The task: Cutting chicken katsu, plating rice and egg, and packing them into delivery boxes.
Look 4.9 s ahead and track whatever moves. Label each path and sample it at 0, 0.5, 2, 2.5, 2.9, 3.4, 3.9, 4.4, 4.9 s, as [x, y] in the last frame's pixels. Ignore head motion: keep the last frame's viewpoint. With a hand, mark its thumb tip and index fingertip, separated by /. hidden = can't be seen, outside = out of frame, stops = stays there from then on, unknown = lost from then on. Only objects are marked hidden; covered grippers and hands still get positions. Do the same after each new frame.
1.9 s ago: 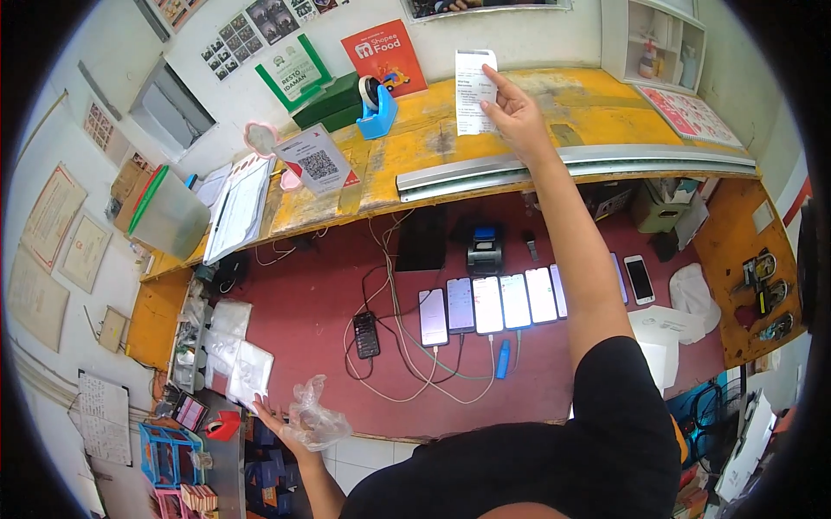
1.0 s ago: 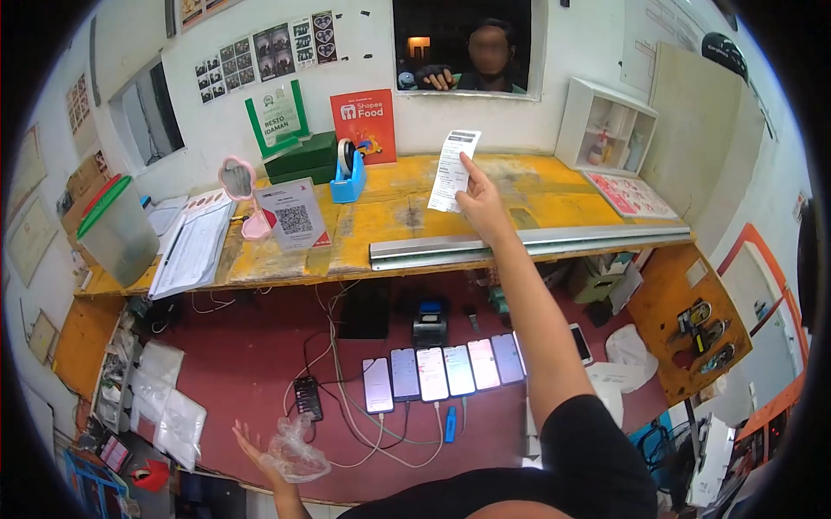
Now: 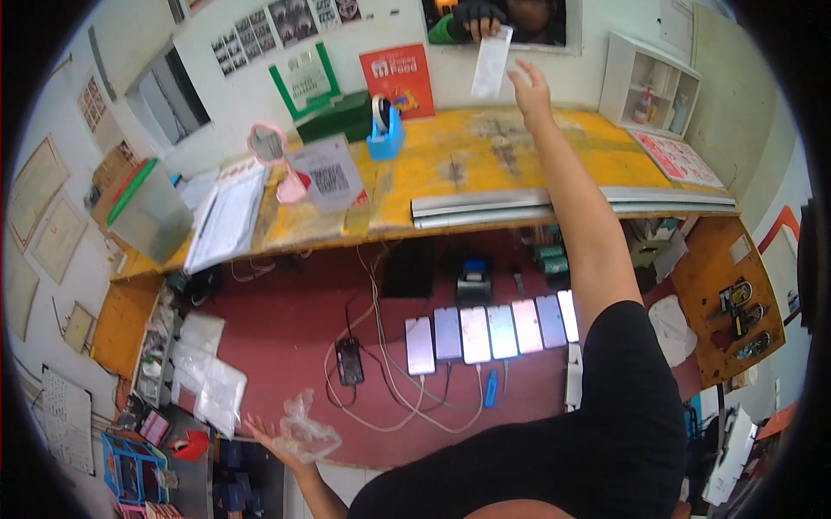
left hand: [282, 422]/[243, 419] [277, 453]/[242, 449] unknown
right hand: [510, 72]/[523, 59] [333, 456]/[300, 434] unknown

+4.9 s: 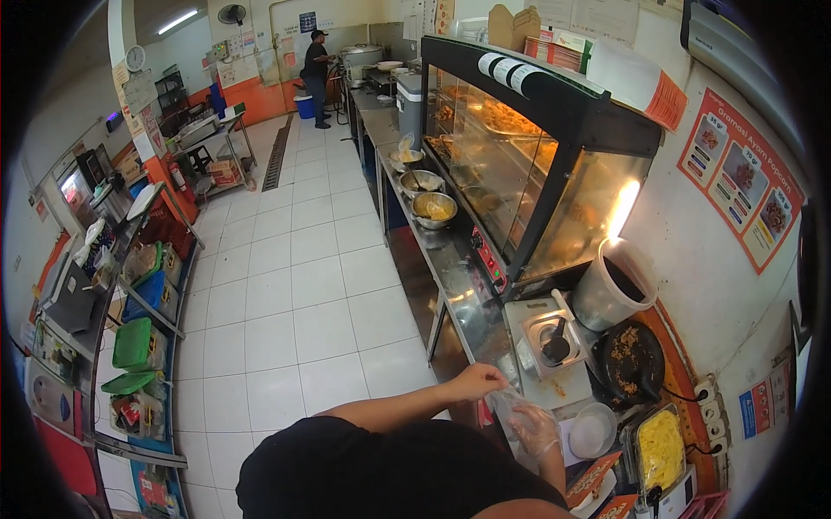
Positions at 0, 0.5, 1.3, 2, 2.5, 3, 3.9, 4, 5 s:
black plastic scoop: [556, 345] [556, 345] [556, 345] [556, 345] [556, 343] [577, 333] [564, 300] [565, 300] [551, 352]
steel pan lid: [552, 343] [552, 343] [552, 343] [552, 343] [552, 343] [552, 343] [581, 331] [581, 326] [583, 342]
left hand: [508, 384]/[504, 387] [521, 380]/[520, 363] [554, 502]/[560, 496] [529, 326]/[536, 321] [534, 343]/[543, 339] [560, 330]/[565, 331] [545, 310]/[550, 317] [546, 310]/[552, 316] [515, 344]/[526, 332]
right hand: [507, 425]/[515, 407] [563, 420]/[573, 384] outside [613, 483]/outside [584, 398]/[605, 395] [578, 372]/[596, 369] [581, 336]/[584, 349] [581, 326]/[581, 343] [557, 367]/[558, 372]

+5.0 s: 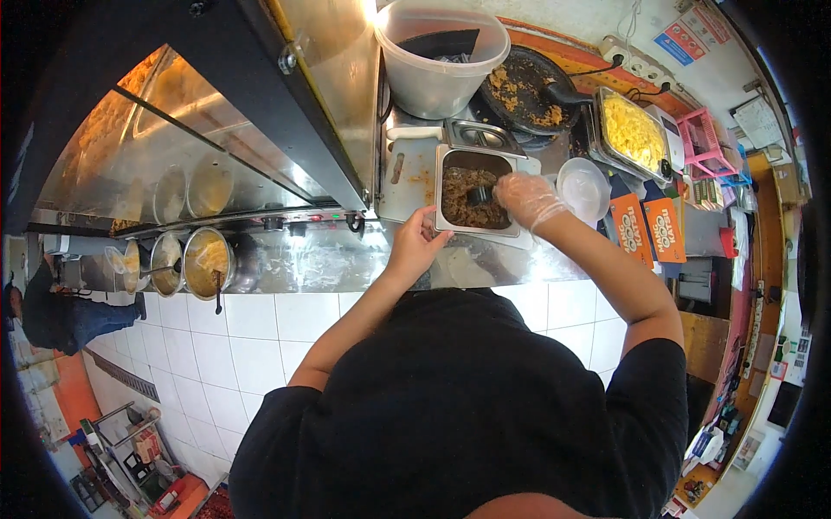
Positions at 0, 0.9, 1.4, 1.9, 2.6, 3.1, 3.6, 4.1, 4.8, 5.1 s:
black plastic scoop: [483, 195] [466, 216] [465, 206] [474, 197] [453, 200] [523, 180] [570, 182] [580, 183] [461, 194] [488, 184]
left hand: [449, 235]/[436, 209] [450, 234]/[437, 211] [450, 234]/[436, 211] [450, 238]/[434, 214] [417, 209]/[408, 198] [442, 189]/[436, 179] [443, 193]/[439, 183] [414, 198]/[411, 188] [395, 220]/[393, 209] [446, 194]/[440, 179]
right hand: [505, 198]/[509, 198] [496, 227]/[488, 227] [488, 220]/[482, 215] [501, 207]/[493, 206] [497, 208]/[489, 204] [586, 200]/[572, 194] [601, 205]/[597, 200] [603, 209]/[601, 202] [501, 213]/[500, 202] [515, 218]/[511, 204]

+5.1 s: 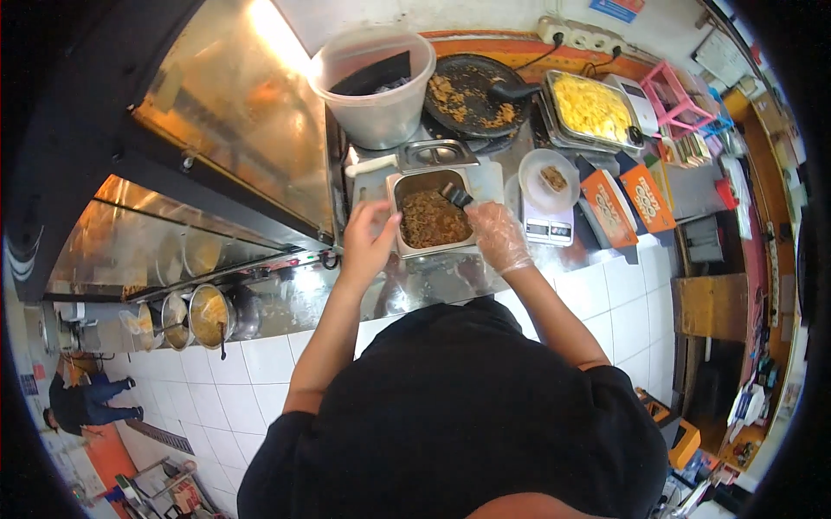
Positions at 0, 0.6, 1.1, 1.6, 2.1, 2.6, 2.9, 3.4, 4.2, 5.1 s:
black plastic scoop: [458, 197] [499, 191] [450, 175] [436, 197] [436, 197] [243, 303] [129, 273] [153, 207] hidden hidden
steel pan lid: [436, 156] [436, 149] [418, 205] [430, 204] [419, 255] [208, 362] [109, 322] [110, 264] hidden hidden
steel pan of brown relish: [432, 211] [432, 211] [432, 211] [432, 210] [422, 259] [213, 364] [115, 328] [114, 271] hidden hidden
left hand: [398, 219]/[390, 206] [426, 154]/[427, 151] [424, 250]/[425, 237] [402, 234]/[391, 219] [397, 303]/[385, 290] [220, 403]/[214, 395] [112, 352]/[114, 342] [96, 279]/[101, 269] [170, 380]/[109, 375] [353, 68]/[314, 55]
right hand: [476, 225]/[469, 213] [512, 219]/[509, 208] [474, 204]/[465, 195] [465, 213]/[474, 193] [464, 265]/[477, 263] [235, 345]/[237, 335] [119, 319]/[125, 313] [110, 287]/[116, 278] [106, 381]/[83, 363] [496, 390]/[510, 363]

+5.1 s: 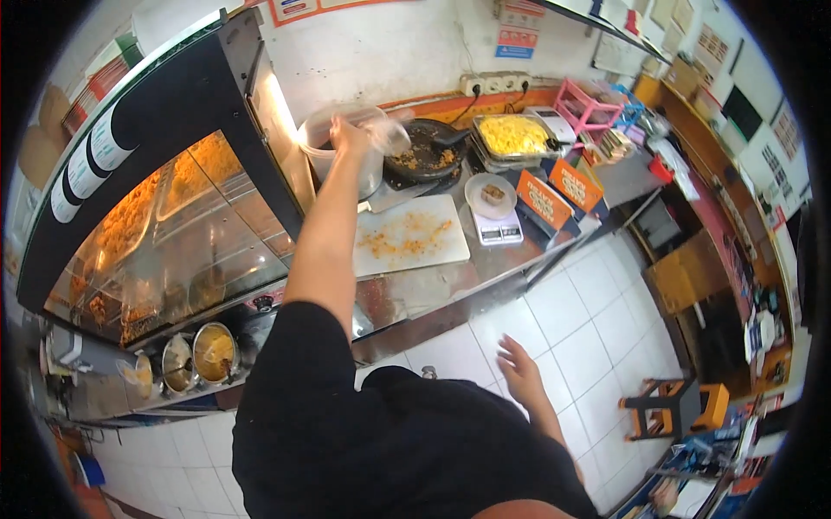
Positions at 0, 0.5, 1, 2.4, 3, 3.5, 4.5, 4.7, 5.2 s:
small clear condiment cup: [493, 196] [493, 196] [493, 196] [659, 269] [648, 210] [644, 182] stops
small clear plastic lid: hidden hidden hidden hidden hidden hidden hidden [647, 122] [656, 167]
left hand: [349, 128]/[321, 118] [390, 182]/[376, 163] [142, 268]/[146, 233] [646, 190]/[638, 193] [659, 160]/[651, 149] [655, 150]/[646, 148] [677, 154]/[670, 154] [678, 155]/[670, 154] [655, 165]/[650, 165]
right hand: [497, 358]/[503, 334] [525, 347]/[524, 342] [518, 333]/[520, 316] [651, 282]/[658, 255] [644, 216]/[648, 201] [651, 154]/[651, 150] [634, 128]/[634, 132] [645, 119]/[644, 123] [656, 162]/[653, 164]

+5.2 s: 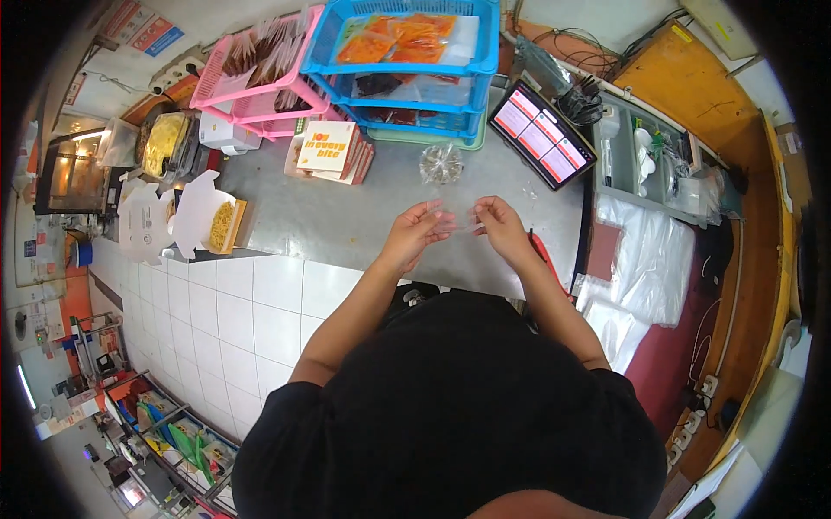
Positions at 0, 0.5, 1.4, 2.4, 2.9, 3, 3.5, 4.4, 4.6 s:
small clear condiment cup: [436, 228] [436, 230] [432, 239] [385, 182] hidden hidden hidden hidden hidden
small clear plastic lid: [458, 219] [434, 218] [436, 235] [384, 179] hidden hidden hidden hidden hidden
small printed chicken box: [299, 156] [299, 156] [299, 156] [299, 156] [309, 165] [289, 200] [293, 220] [281, 221] [278, 220]
left hand: [436, 214]/[443, 204] [424, 221]/[418, 214] [437, 243]/[434, 230] [308, 282]/[307, 279] [264, 227]/[270, 221] [265, 211]/[271, 204] [305, 194]/[301, 168] [292, 237]/[286, 213] [293, 233]/[293, 212]
right hand: [477, 209]/[474, 206] [445, 245]/[429, 203] [427, 254]/[430, 224] [371, 204]/[369, 182] [320, 200]/[329, 186] [309, 232]/[320, 222] [324, 188]/[341, 175] [312, 233]/[347, 227] [305, 250]/[308, 203]

